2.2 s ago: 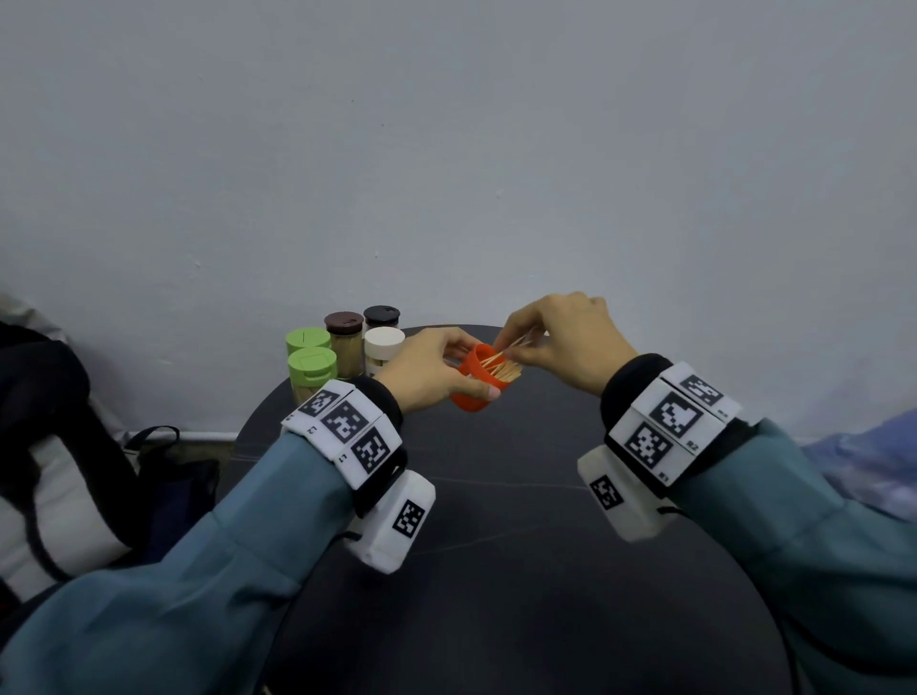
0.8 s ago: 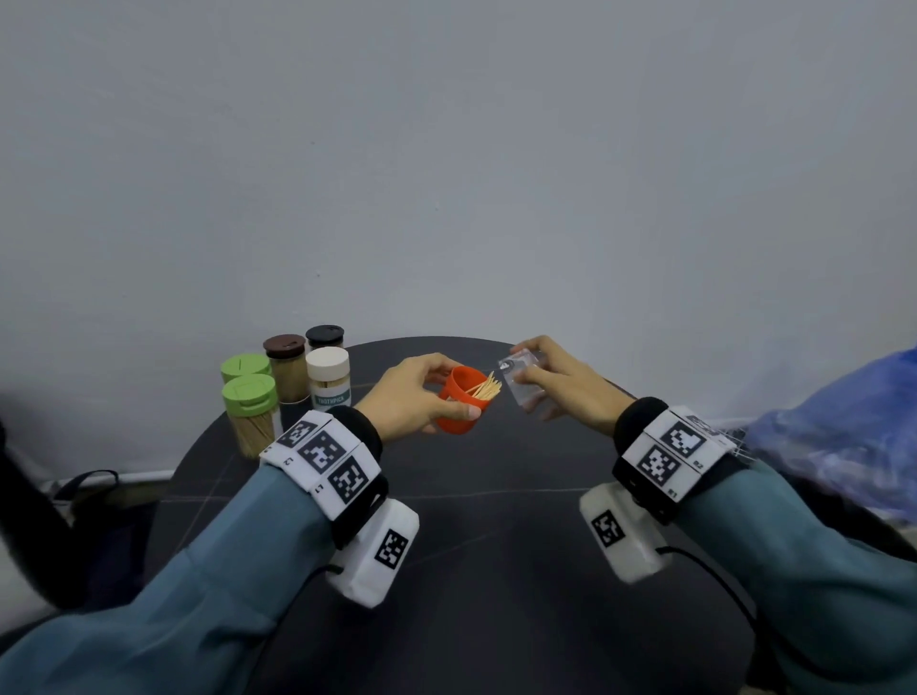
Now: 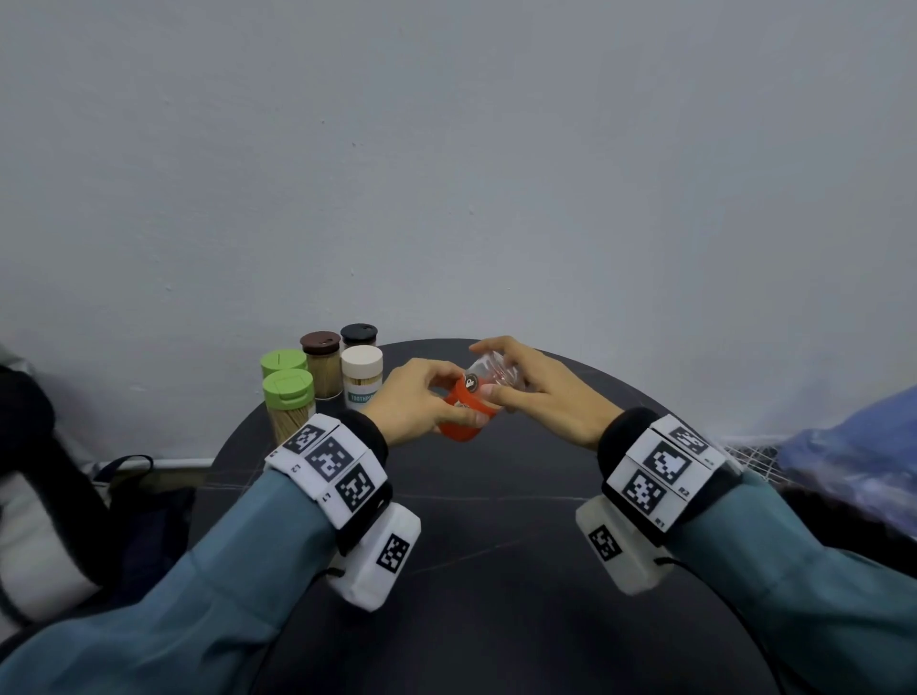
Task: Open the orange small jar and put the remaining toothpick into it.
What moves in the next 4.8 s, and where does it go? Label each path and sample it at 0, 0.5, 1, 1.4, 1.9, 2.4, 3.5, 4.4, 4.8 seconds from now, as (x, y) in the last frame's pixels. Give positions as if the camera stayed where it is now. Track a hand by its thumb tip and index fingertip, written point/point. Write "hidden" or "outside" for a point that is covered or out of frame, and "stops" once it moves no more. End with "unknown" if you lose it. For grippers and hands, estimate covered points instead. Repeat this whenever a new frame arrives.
small orange jar: (463, 413) (457, 413) (390, 374) (209, 347) (250, 381) (494, 425) (548, 444) stops
clear plastic lid: (491, 374) (487, 376) (414, 338) (218, 313) (247, 347) (503, 393) (541, 397) stops
green-lidded toothpick jar: (289, 403) (289, 403) (289, 403) (284, 407) (333, 400) (535, 397) (533, 377) stops
green-lidded toothpick jar: (282, 363) (282, 363) (282, 363) (282, 363) (282, 363) (282, 363) (282, 363) (310, 394) (430, 384)
white-lidded jar: (362, 375) (362, 375) (362, 375) (362, 375) (362, 375) (362, 375) (369, 375) (385, 403) (486, 432)
left hand: (487, 416)/(482, 383) (488, 417)/(479, 379) (421, 377)/(410, 343) (264, 361)/(236, 326) (290, 398)/(266, 365) (498, 443)/(481, 407) (382, 391)/(384, 370) (326, 394)/(307, 357) (441, 393)/(428, 351)
right hand: (477, 384)/(467, 347) (466, 388)/(454, 352) (397, 351)/(399, 323) (292, 386)/(320, 368) (327, 404)/(357, 372) (530, 408)/(540, 373) (463, 363)/(450, 341) (374, 410)/(384, 365) (485, 439)/(473, 387)

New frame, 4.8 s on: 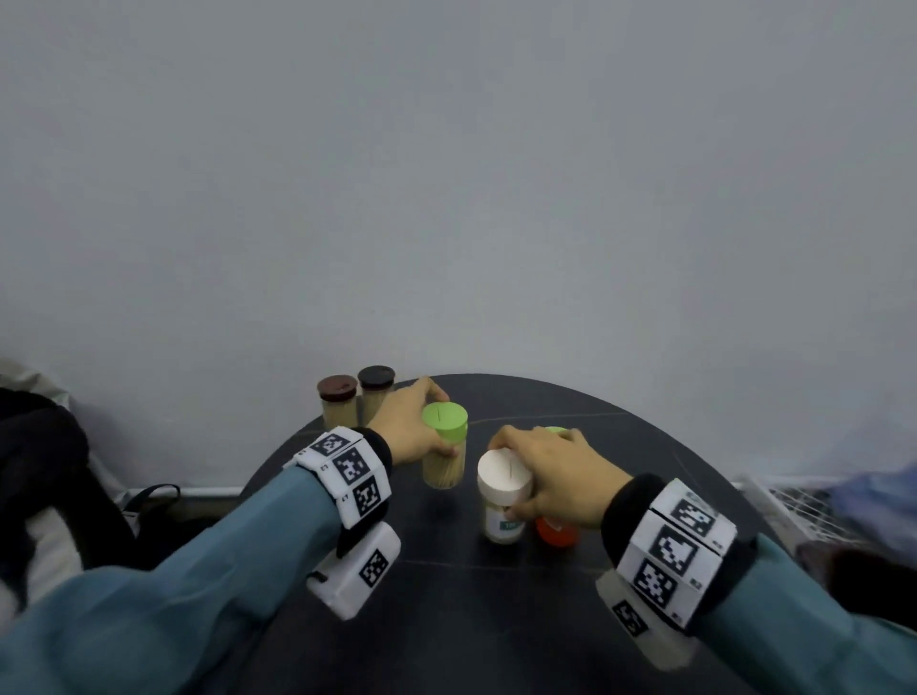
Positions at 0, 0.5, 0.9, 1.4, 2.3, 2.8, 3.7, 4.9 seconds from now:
small orange jar: (556, 532) (556, 532) (556, 532) (556, 532) (556, 532) (556, 532) (556, 532) (572, 521)
green-lidded toothpick jar: (556, 433) (556, 433) (556, 433) (556, 433) (556, 433) (556, 433) (556, 433) (569, 451)
green-lidded toothpick jar: (444, 444) (480, 467) (504, 447) (513, 442) (507, 450) (504, 455) (504, 455) (519, 440)
white-lidded jar: (503, 496) (525, 514) (526, 501) (526, 492) stops
brown-lidded toothpick jar: (338, 401) (338, 401) (338, 401) (338, 401) (342, 409) (373, 426) (464, 490) (474, 510)
black-lidded toothpick jar: (375, 390) (375, 390) (375, 390) (375, 390) (374, 400) (445, 424) (472, 437) (472, 437)
left hand: (456, 450)/(444, 402) (486, 457)/(476, 413) (502, 436)/(506, 415) (497, 433)/(512, 414) (354, 410)/(344, 362) (390, 420)/(370, 394) (493, 495)/(456, 441) (521, 455)/(510, 417)
right hand: (501, 507)/(489, 447) (526, 521)/(505, 458) (522, 504)/(515, 445) (515, 500)/(512, 441) (375, 405)/(366, 370) (441, 422)/(436, 384) (502, 444)/(488, 396) (536, 522)/(545, 421)

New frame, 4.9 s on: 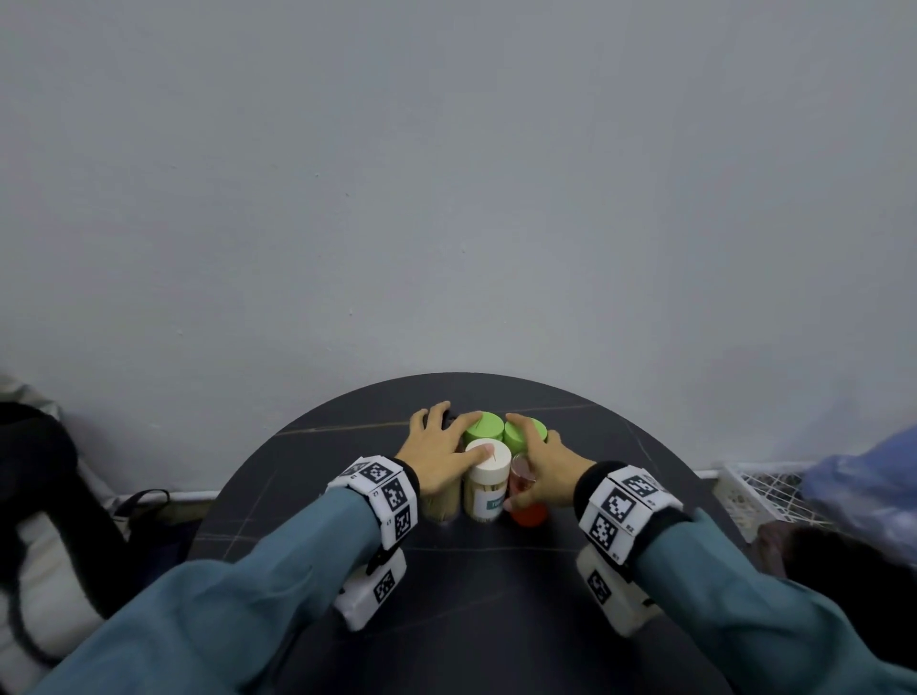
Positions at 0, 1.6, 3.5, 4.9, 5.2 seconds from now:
brown-lidded toothpick jar: (443, 497) (442, 466) stops
single toothpick: hidden hidden hidden (653, 456) (789, 485)
left hand: (485, 444)/(477, 409) (191, 490)/(210, 462) (204, 657)/(211, 656) (635, 465)/(643, 466) (783, 485)/(786, 484)
right hand: (500, 506)/(511, 413) (238, 572)/(255, 504) (174, 576)/(200, 506) (674, 595)/(655, 550) (724, 621)/(697, 568)

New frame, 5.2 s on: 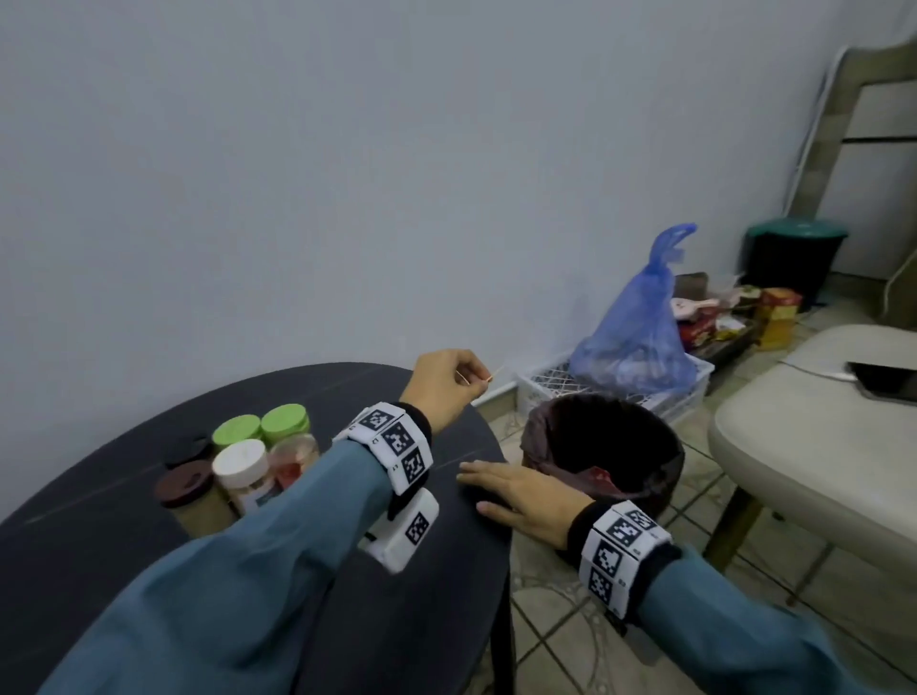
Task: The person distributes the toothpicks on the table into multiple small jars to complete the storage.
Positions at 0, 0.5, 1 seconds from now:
single toothpick: (487, 380) (564, 395) (570, 402)
left hand: (482, 382)/(486, 380) (548, 398)/(551, 395) (551, 396)/(560, 398)
right hand: (473, 502)/(454, 471) (507, 482)/(483, 460) (505, 489)/(486, 452)

